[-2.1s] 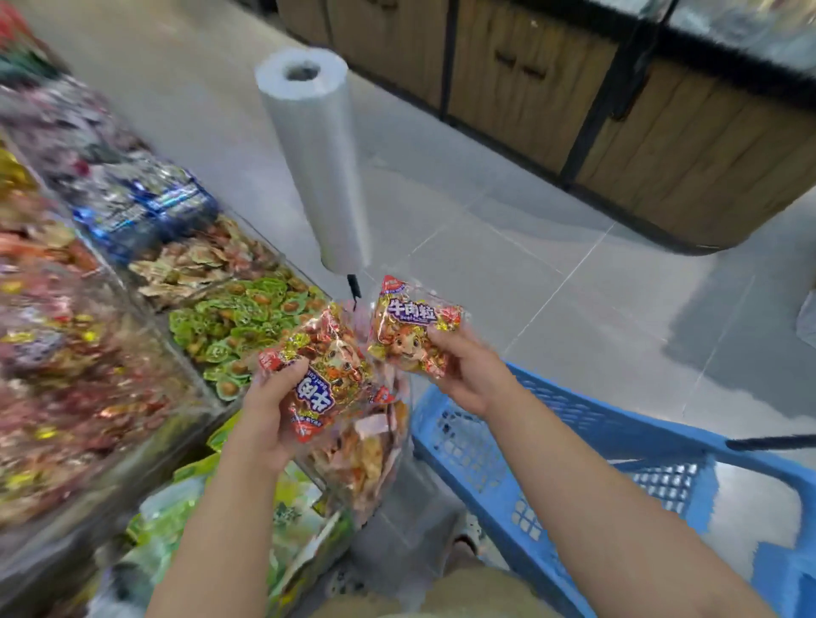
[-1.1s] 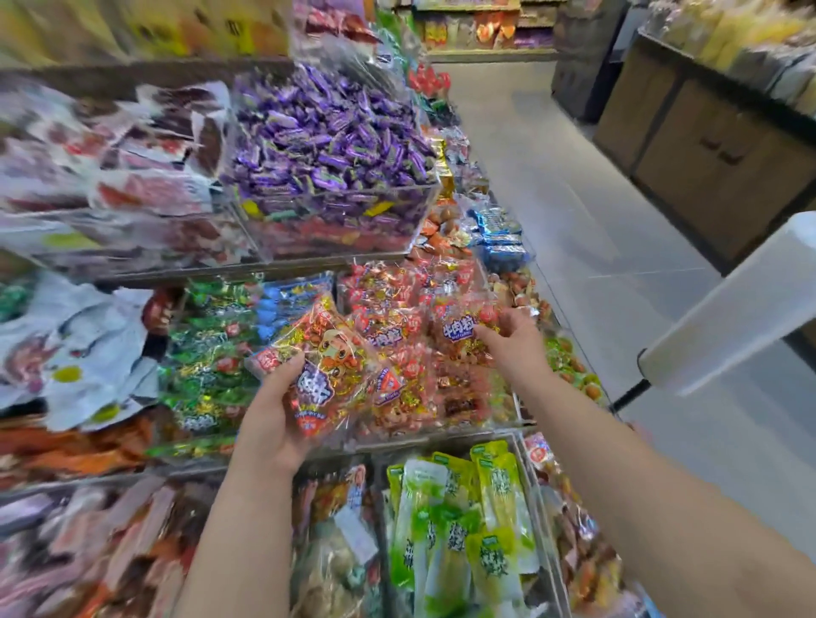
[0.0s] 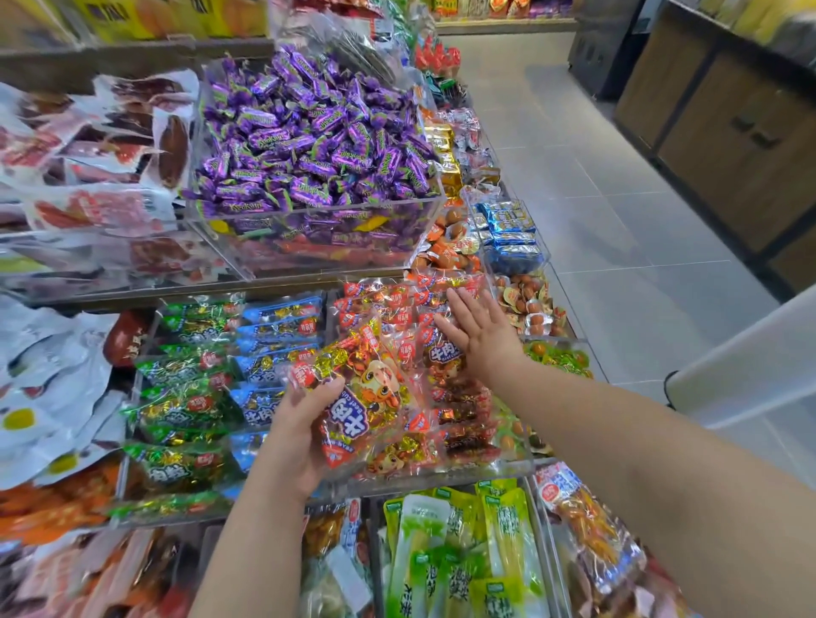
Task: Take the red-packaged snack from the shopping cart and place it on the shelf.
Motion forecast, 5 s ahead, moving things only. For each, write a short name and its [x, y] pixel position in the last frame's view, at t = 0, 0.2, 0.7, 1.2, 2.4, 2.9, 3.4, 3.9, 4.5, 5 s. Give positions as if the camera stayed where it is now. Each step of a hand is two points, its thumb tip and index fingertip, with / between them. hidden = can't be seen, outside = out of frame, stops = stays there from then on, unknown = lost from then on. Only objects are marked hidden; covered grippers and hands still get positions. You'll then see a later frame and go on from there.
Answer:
red beef snack packet: [358, 398] [361, 396] [388, 399] [424, 372] [458, 368] [450, 366] [446, 362] hidden hidden hidden
red beef snack packet: hidden hidden hidden [387, 446] [374, 394] [370, 393] [379, 393] [403, 387] [439, 362] [516, 308]
left hand: [346, 386]/[348, 371] [348, 384]/[352, 366] [376, 382]/[369, 363] [385, 409]/[378, 386] [377, 380]/[340, 354] [364, 376]/[338, 357] [373, 375]/[354, 357] [394, 362]/[371, 351] [429, 372]/[396, 345] [377, 354]/[335, 343]
right hand: [456, 350]/[439, 304] [454, 365]/[438, 304] [403, 381]/[410, 363] [426, 403]/[469, 342] [466, 377]/[475, 323] [469, 378]/[434, 340] [427, 387]/[433, 324] [423, 379]/[436, 336] [484, 351]/[482, 339] [511, 327]/[524, 292]

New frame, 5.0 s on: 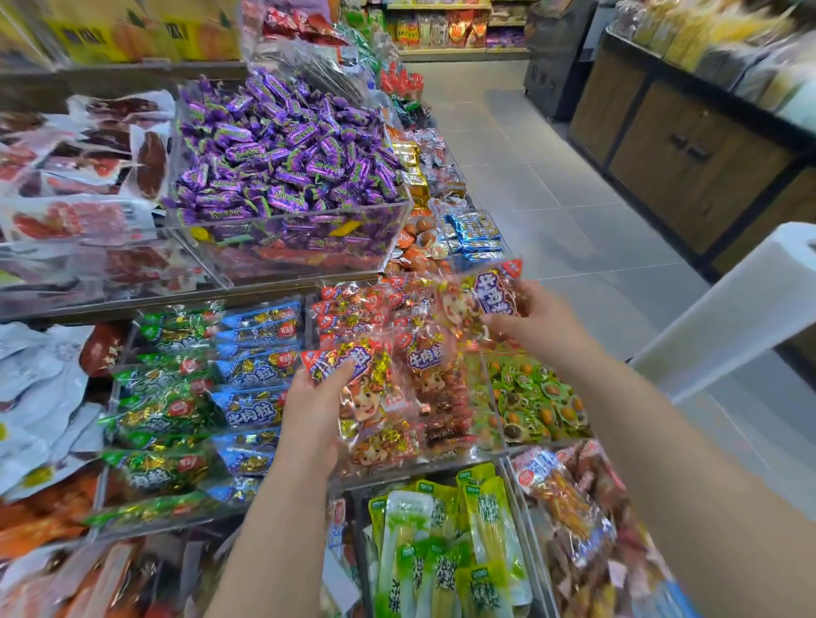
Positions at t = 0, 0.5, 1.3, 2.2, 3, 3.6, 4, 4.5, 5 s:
red beef snack packet: [482, 299] [431, 364] [426, 373] hidden hidden hidden hidden hidden hidden
red beef snack packet: [360, 380] [360, 386] [348, 384] [414, 353] [440, 400] stops
left hand: [356, 346]/[315, 343] [355, 364]/[320, 355] [356, 374]/[321, 368] [399, 377]/[382, 356] [402, 442]/[385, 349] [400, 445]/[381, 355] [406, 447]/[383, 342] [401, 442]/[377, 330] [397, 428]/[378, 324]
right hand: [478, 316]/[489, 285] [448, 369]/[418, 346] [421, 389]/[409, 332] [426, 367]/[438, 343] [445, 408]/[437, 377] [434, 420]/[414, 334] [418, 415]/[406, 339] [401, 318]/[412, 278] [406, 314]/[414, 279]

